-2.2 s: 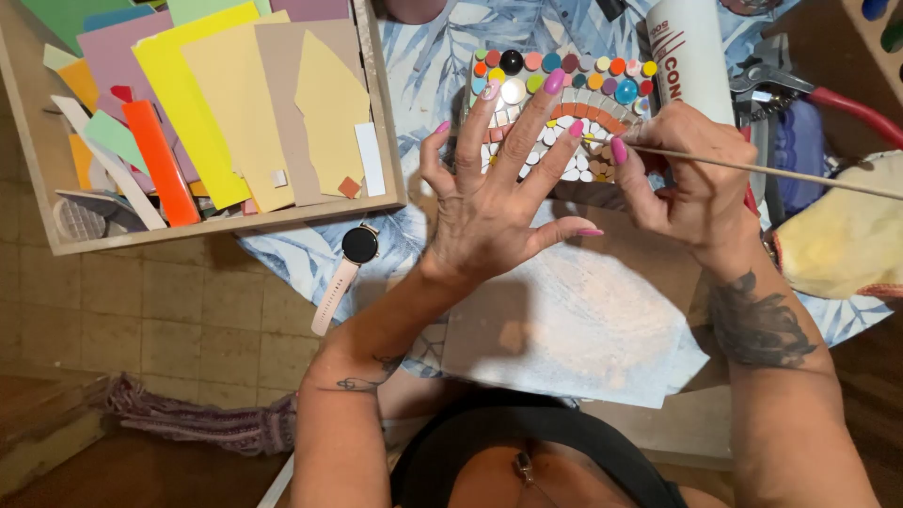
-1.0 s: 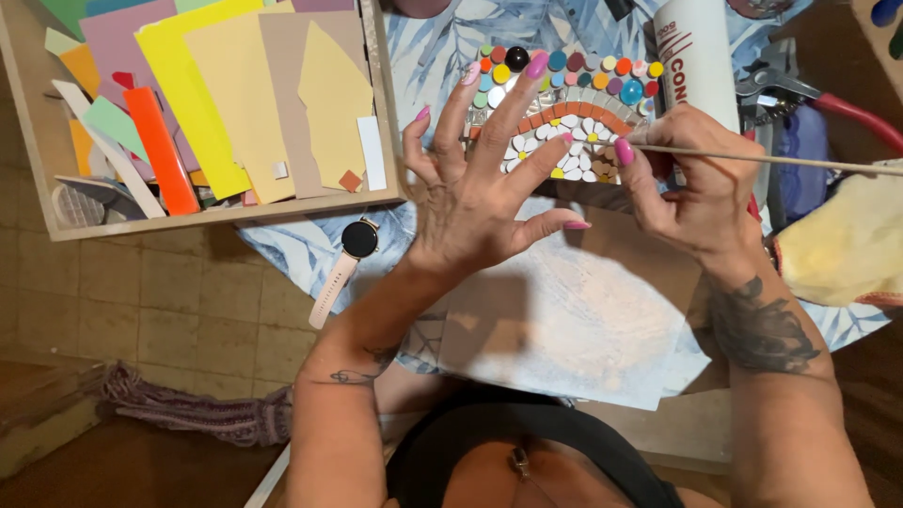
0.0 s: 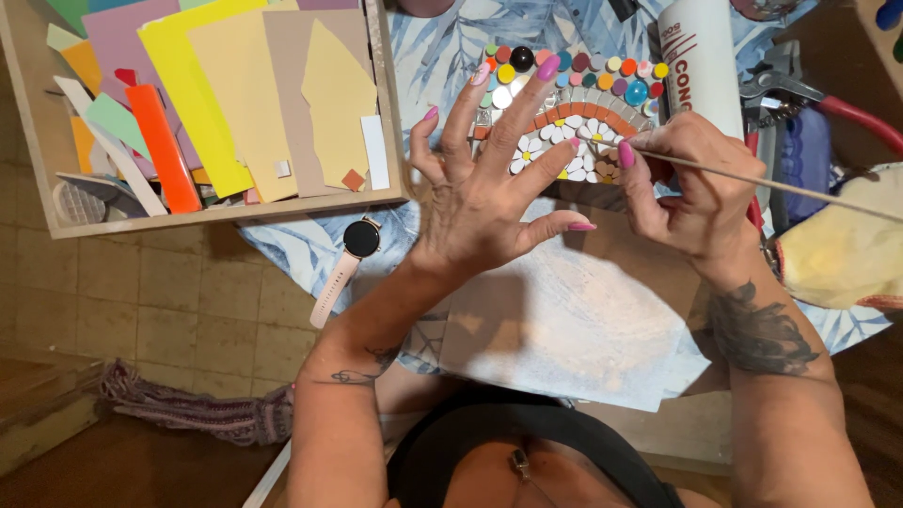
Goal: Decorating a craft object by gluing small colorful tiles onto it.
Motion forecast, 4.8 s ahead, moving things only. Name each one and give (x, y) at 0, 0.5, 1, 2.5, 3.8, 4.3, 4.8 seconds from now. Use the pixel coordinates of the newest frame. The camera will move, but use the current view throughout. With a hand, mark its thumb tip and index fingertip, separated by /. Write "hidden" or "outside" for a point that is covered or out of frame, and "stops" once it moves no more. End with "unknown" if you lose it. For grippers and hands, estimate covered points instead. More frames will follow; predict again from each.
left hand: (594, 226)/(567, 151) (592, 227)/(567, 147) (594, 227)/(572, 147) (593, 238)/(572, 120) (601, 239)/(577, 131) stops

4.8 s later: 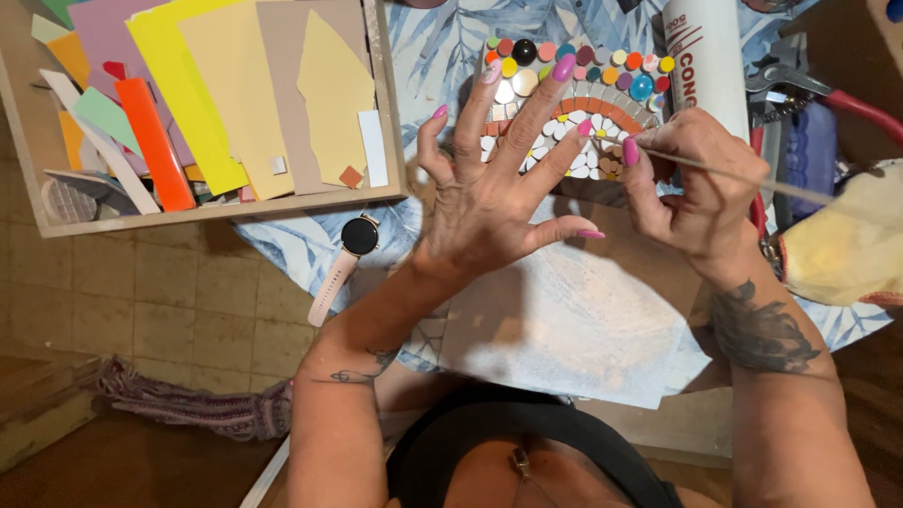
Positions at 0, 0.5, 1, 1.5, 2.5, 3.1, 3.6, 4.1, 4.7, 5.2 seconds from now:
long thin wooden stick: (762, 182) hidden hidden hidden hidden (615, 360) stops
small white petal tile: hidden hidden hidden (578, 145) (589, 230) (571, 376) (573, 368) (572, 364) hidden hidden
left hand: (604, 238)/(583, 128) (551, 149)/(547, 97) (511, 152)/(535, 99) (508, 141)/(528, 94) (574, 266)/(538, 242) (560, 385)/(561, 384) (559, 399)/(560, 387) (562, 384)/(573, 368) (529, 401)/(531, 359) (521, 407)/(525, 352)
right hand: (636, 141)/(642, 151) (663, 188)/(698, 196) (672, 112)/(684, 104) (593, 158)/(589, 137) (614, 225)/(610, 205) (601, 336)/(610, 329) (591, 362)/(572, 362) (587, 358)/(563, 363) (594, 353)/(617, 350) (496, 251)/(515, 260)

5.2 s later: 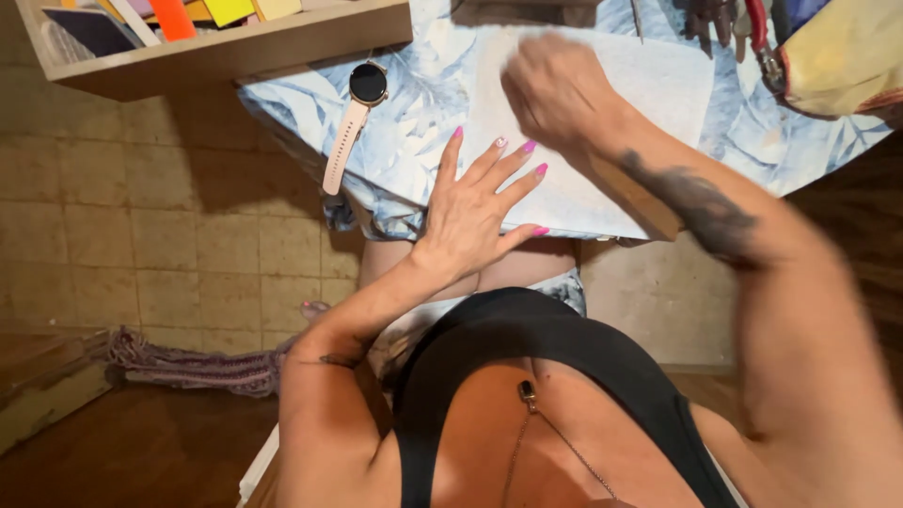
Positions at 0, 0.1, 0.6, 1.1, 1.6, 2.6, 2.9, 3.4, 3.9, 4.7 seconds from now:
left hand: (544, 229)/(543, 170) (543, 234)/(542, 173) (577, 166)/(585, 124) (587, 161)/(587, 145) (561, 215)/(558, 163) (583, 179)/(589, 139) (585, 180)/(594, 149) (580, 176)/(590, 153) (577, 173)/(586, 153) (542, 193)/(543, 168)
right hand: (506, 73)/(525, 84) (555, 166)/(569, 158) (603, 158)/(607, 173) (600, 143)/(600, 172) (616, 183)/(626, 180) (602, 150)/(599, 173) (602, 149)/(602, 177) (593, 148)/(594, 177) (593, 153)/(597, 187) (507, 63)/(528, 73)

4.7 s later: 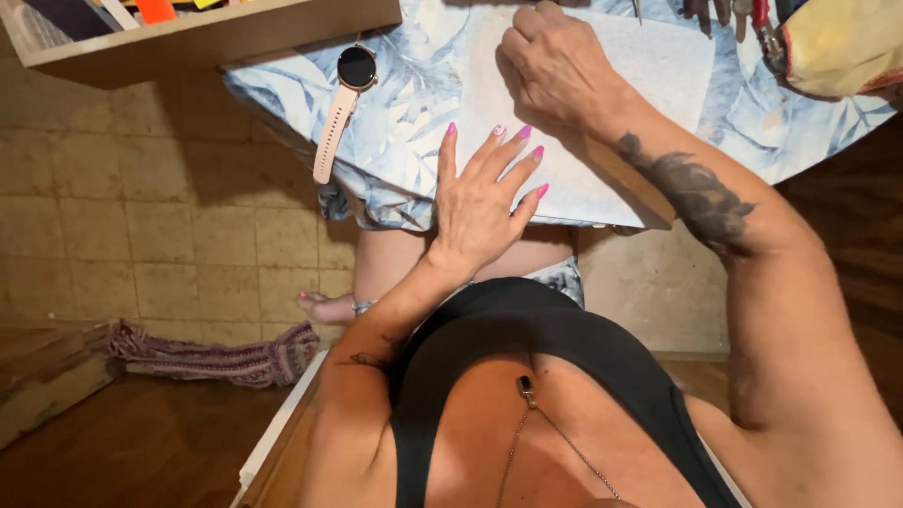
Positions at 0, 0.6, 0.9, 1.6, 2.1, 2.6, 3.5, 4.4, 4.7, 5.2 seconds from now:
small white petal tile: (585, 153) (587, 156) (590, 155) hidden hidden (588, 136) hidden (574, 138) (578, 136) (586, 132)
left hand: (540, 183)/(541, 157) (578, 170)/(596, 130) (580, 167)/(598, 143) (539, 178)/(538, 151) (531, 182)/(535, 154) (581, 148)/(592, 125) (536, 179)/(537, 152) (566, 156)/(574, 123) (573, 149)/(576, 130) (542, 183)/(539, 145)
right hand: (503, 49)/(524, 59) (598, 156)/(591, 171) (596, 145)/(596, 164) (614, 162)/(623, 162) (574, 158)/(578, 149) (591, 137)/(593, 148) (557, 148)/(569, 146) (581, 145)/(586, 156) (580, 133)/(590, 151) (573, 152)/(581, 146)

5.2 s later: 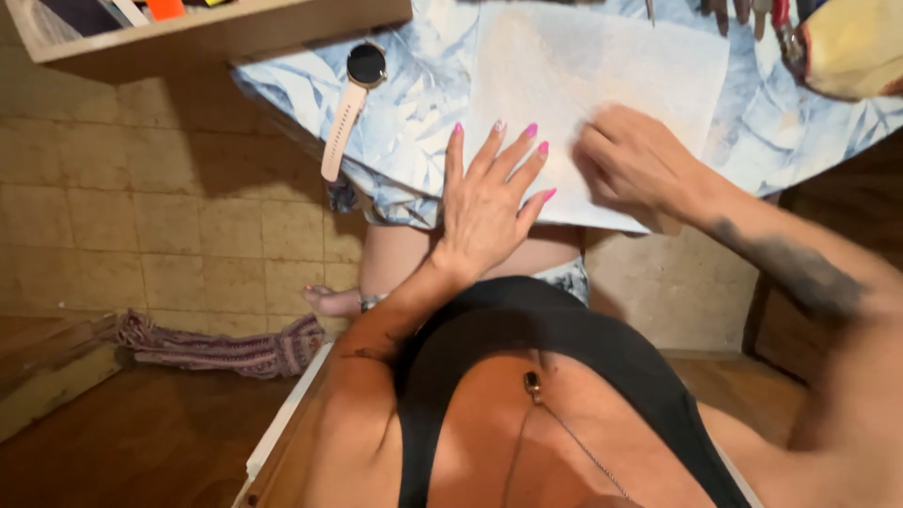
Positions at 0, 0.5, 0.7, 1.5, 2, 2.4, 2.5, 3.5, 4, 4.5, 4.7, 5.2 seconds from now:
left hand: (548, 187)/(547, 149) (544, 189)/(543, 153) (567, 159)/(571, 124) (572, 170)/(561, 136) (551, 185)/(554, 150) (586, 155)/(585, 104) (587, 160)/(588, 119) (573, 155)/(576, 131) (537, 168)/(544, 138) (539, 180)/(536, 141) (538, 183)/(538, 140) (590, 171)/(587, 118)
right hand: (580, 156)/(588, 150) (657, 141)/(682, 133) (619, 128)/(630, 141) (624, 153)/(639, 147) (542, 91)/(558, 93) (615, 119)/(611, 133) (586, 132)/(587, 161) (598, 142)/(582, 173) (561, 69)/(577, 71) (596, 136)/(608, 124) (551, 93)/(569, 91) (636, 118)/(634, 126)

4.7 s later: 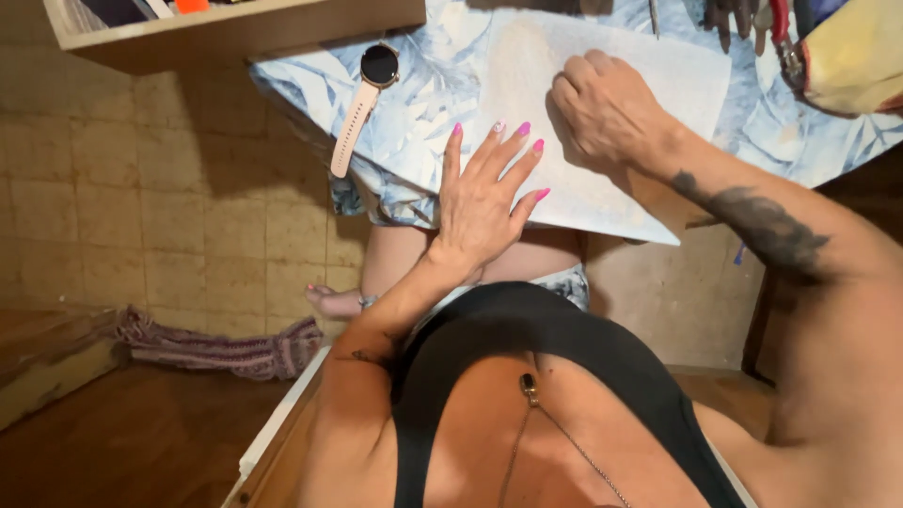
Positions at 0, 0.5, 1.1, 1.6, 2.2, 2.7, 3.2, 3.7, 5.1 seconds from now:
small white petal tile: hidden hidden (605, 141) (608, 141) hidden hidden (613, 146) (612, 155) (635, 140)
white glue bottle: (726, 10) (726, 10) (726, 10) (726, 10) (726, 10) (726, 10) hidden hidden (846, 31)
left hand: (541, 188)/(542, 147) (592, 177)/(589, 125) (598, 157)/(604, 133) (601, 157)/(605, 137) (560, 189)/(558, 152) (558, 192)/(554, 152) (600, 176)/(609, 140) (603, 170)/(615, 145) (638, 152)/(633, 135)
right hand: (556, 103)/(573, 101) (638, 128)/(635, 137) (622, 139)/(603, 175) (611, 137)/(601, 168) (602, 155)/(615, 162) (662, 168)/(664, 160) (620, 144)/(613, 174) (617, 150)/(615, 180) outside

